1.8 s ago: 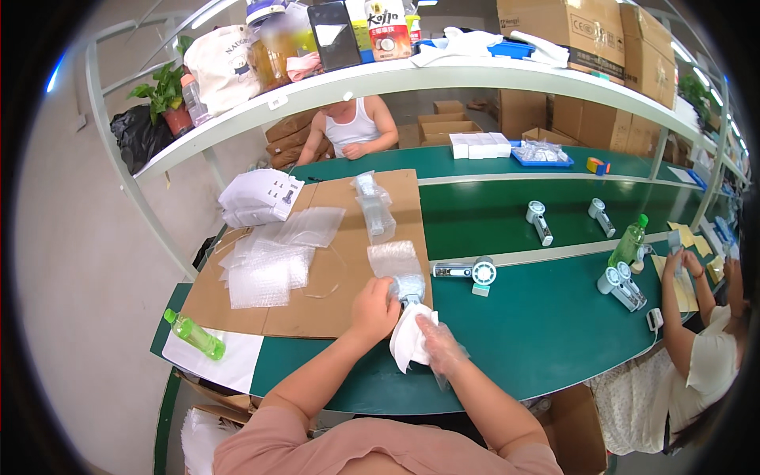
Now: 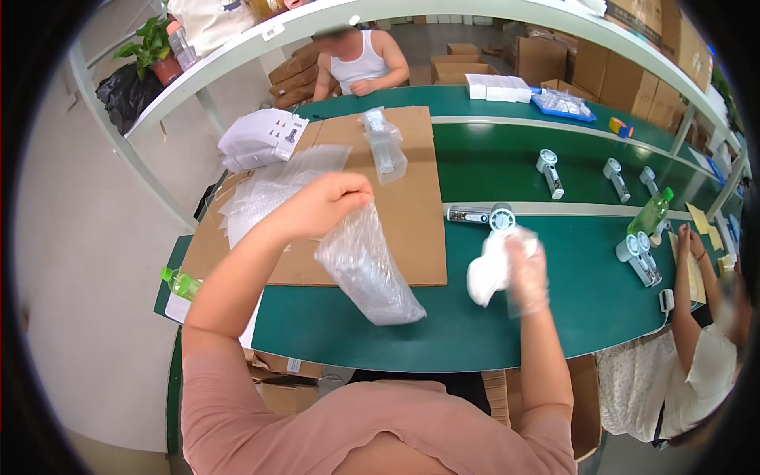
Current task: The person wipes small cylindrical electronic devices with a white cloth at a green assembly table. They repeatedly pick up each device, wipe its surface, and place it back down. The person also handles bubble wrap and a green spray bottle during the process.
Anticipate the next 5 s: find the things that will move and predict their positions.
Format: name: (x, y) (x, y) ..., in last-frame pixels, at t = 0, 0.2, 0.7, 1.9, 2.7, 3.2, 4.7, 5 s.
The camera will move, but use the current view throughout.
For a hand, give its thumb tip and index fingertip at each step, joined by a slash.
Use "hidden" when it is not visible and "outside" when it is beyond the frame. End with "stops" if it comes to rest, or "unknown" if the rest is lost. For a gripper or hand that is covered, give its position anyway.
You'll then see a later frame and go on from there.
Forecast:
white cloth: (490, 268) (554, 248) (536, 252) (571, 234) (579, 274) (496, 272) (445, 283) (450, 290)
light blue handheld fan: (372, 273) (390, 189) (365, 165) stops
clear bubble wrap bag: (368, 266) (386, 182) (366, 164) stops
light blue handheld fan: (550, 172) (550, 172) (550, 172) (559, 155) (465, 257) (469, 283) (459, 238) (453, 239)
left hand: (370, 201)/(367, 205) (363, 147)/(361, 146) (390, 196)/(385, 174) (521, 147)/(520, 145) (419, 253)/(423, 237) (430, 283)/(434, 261) (432, 313)/(441, 307) (390, 264)/(392, 257)
right hand: (507, 245)/(504, 240) (572, 236)/(566, 233) (558, 234)/(548, 233) (602, 240)/(593, 214) (587, 233)/(579, 211) (491, 233)/(501, 212) (438, 272)/(441, 256) (443, 276)/(446, 258)

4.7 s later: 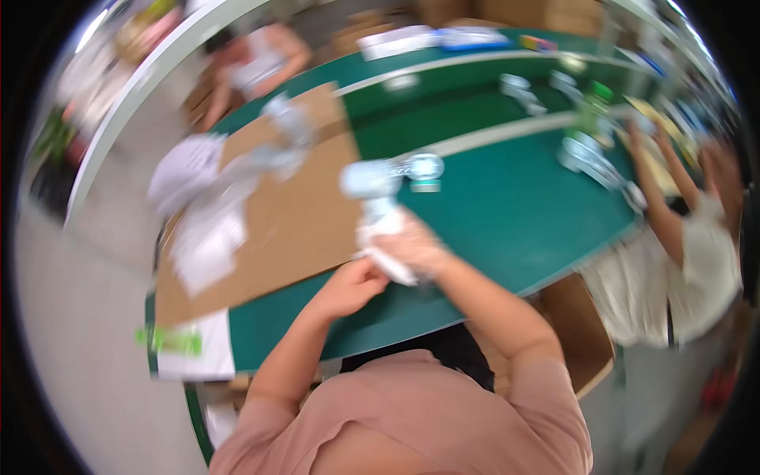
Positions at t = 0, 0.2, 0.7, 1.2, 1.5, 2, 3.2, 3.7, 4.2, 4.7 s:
light blue handheld fan: (376, 199) (378, 202) (371, 211) (362, 211) (370, 203) (367, 204) (367, 208) (378, 199) (393, 203) (383, 209)
left hand: (383, 281)/(391, 272) (328, 247)/(329, 240) (229, 241)/(220, 234) (248, 198)/(249, 184) (250, 195)/(250, 192) (242, 216)/(241, 217) (213, 291)/(216, 287) (205, 260)/(204, 254) (327, 260)/(328, 260) (330, 261)/(331, 260)
right hand: (373, 239)/(373, 222) (382, 241)/(380, 222) (376, 244)/(376, 227) (368, 249)/(366, 230) (372, 245)/(368, 227) (372, 246)/(367, 228) (372, 248)/(368, 230) (374, 239)/(372, 214) (381, 230)/(380, 207) (378, 238)/(375, 220)

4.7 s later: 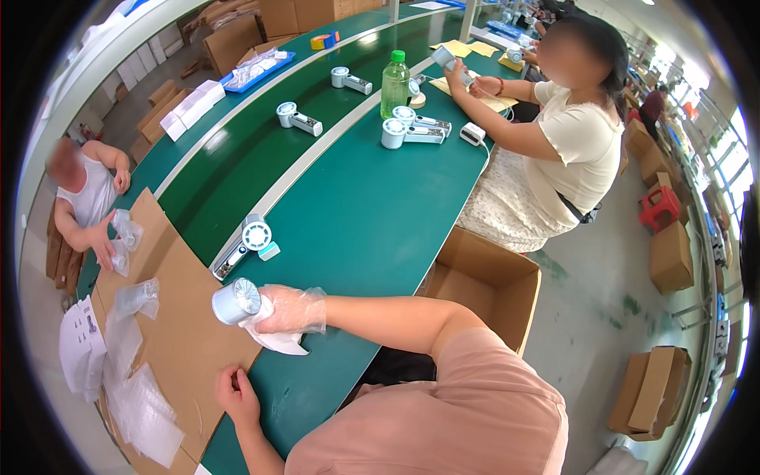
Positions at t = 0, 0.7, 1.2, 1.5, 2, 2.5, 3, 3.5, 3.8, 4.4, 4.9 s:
white cloth: (273, 330) (272, 324) (283, 336) (272, 326) (293, 204) (301, 214) (293, 221) stops
light blue handheld fan: (243, 304) (245, 299) (240, 323) (234, 303) (303, 160) (301, 176) (279, 187) stops
left hand: (237, 371)/(238, 370) (242, 370)/(242, 369) (241, 370)/(241, 370) (237, 371)/(237, 370) (240, 372)/(239, 373) (210, 356)/(208, 355) (134, 359)/(118, 350) (141, 355)/(123, 341) (139, 355)/(124, 343) (134, 360)/(126, 351) (115, 347)/(111, 347)
right hand: (259, 330)/(246, 314) (260, 323)/(250, 298) (264, 335)/(249, 311) (255, 325)/(235, 291) (289, 190)/(298, 179) (293, 199)/(297, 180) (286, 210)/(291, 196) stops

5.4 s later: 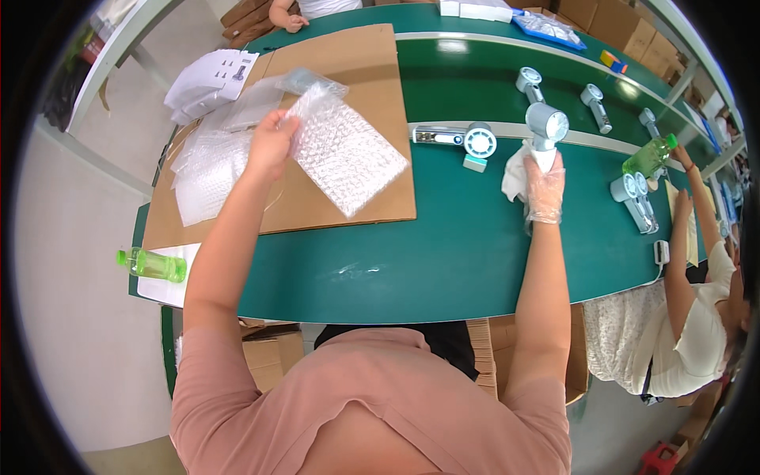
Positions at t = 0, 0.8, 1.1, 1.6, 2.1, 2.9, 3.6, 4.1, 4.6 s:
white cloth: (521, 175) (465, 203) (447, 219) (420, 235) (414, 214) (398, 223) (391, 220) (376, 248) (590, 167)
light blue handheld fan: (545, 133) (458, 152) (425, 173) (396, 193) (384, 162) (368, 165) (343, 192) (324, 211) (358, 83)
clear bubble wrap bag: (344, 152) (354, 160) (356, 157) (366, 152) (369, 133) (353, 145) (322, 155) (319, 198) (354, 79)
left hand: (291, 122)/(286, 113) (366, 189)/(368, 179) (377, 183)/(378, 179) (380, 168)/(379, 175) (390, 206)/(389, 192) (381, 186)/(374, 175) (334, 181)/(336, 184) (310, 196)/(307, 206) (316, 46)/(316, 49)
right hand: (527, 156)/(538, 147) (465, 189)/(468, 163) (439, 202)/(436, 183) (414, 210)/(409, 196) (412, 190)/(404, 178) (405, 190)/(391, 186) (381, 230)/(382, 212) (369, 250)/(367, 232) (616, 171)/(597, 145)

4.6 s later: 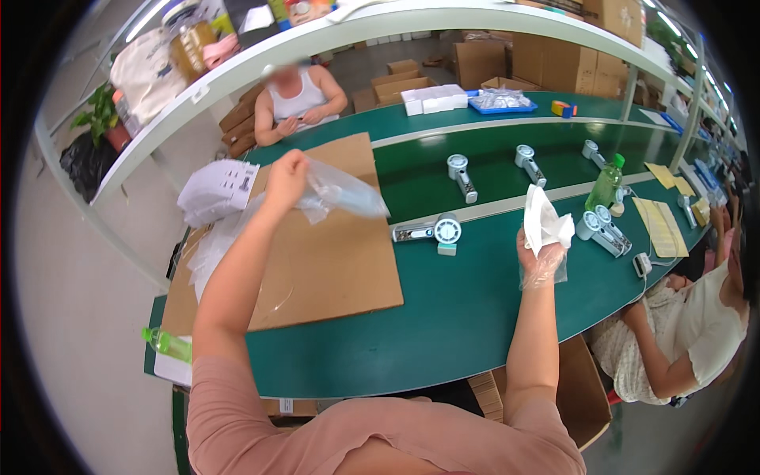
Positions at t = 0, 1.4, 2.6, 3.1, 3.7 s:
white cloth: (545, 222) (507, 224) (477, 248) (512, 231) (510, 234)
light blue handheld fan: (346, 194) (339, 161) (339, 161) hidden hidden
clear bubble wrap bag: (342, 190) (338, 162) (338, 162) hidden hidden
light blue handheld fan: (461, 177) (486, 234) (502, 199) (545, 194) (543, 196)
left hand: (308, 166)/(308, 169) (476, 251)/(481, 229) (465, 285)/(470, 281) (279, 229)/(277, 222) (283, 220)/(285, 216)
right hand: (569, 216)/(547, 200) (512, 214)/(512, 200) (469, 241)/(470, 228) (510, 218)/(508, 210) (507, 220)/(506, 213)

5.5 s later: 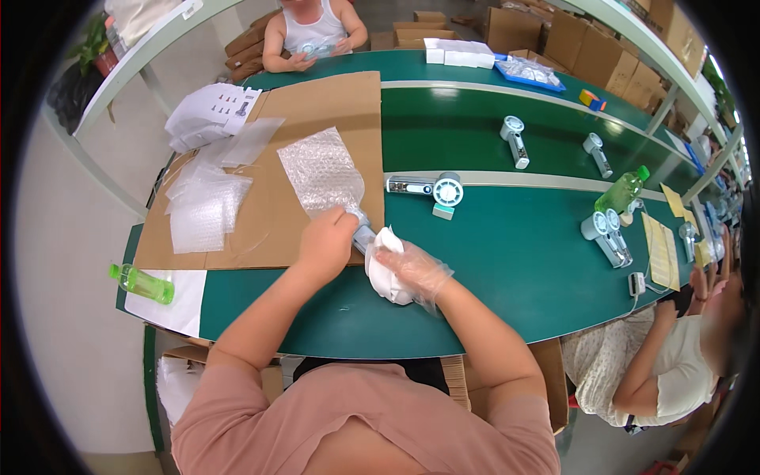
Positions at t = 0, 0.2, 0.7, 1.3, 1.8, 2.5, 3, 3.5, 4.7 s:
white cloth: (388, 268) (393, 264) (391, 260) (401, 281) (425, 247) (401, 260) (403, 258) (390, 258) (333, 292)
light blue handheld fan: (360, 228) (363, 228) (360, 226) (357, 253) (394, 196) (361, 231) (369, 216) (367, 201) (340, 241)
clear bubble wrap bag: (322, 176) (337, 182) (334, 187) (335, 187) (311, 196) (311, 206) (341, 171) (337, 150) (323, 252)
left hand: (351, 229)/(352, 224) (331, 239)/(326, 230) (330, 223)/(329, 220) (336, 219)/(334, 214) (337, 217)/(333, 212) (337, 222)/(339, 229) (378, 239)/(379, 227) (366, 231)/(373, 221) (309, 240)/(314, 250)
right hand: (376, 252)/(375, 250) (382, 246)/(379, 254) (387, 241)/(378, 254) (386, 264)/(387, 267) (427, 227)/(418, 220) (393, 241)/(396, 246) (393, 235)/(399, 245) (389, 237)/(376, 239) (347, 292)/(342, 284)

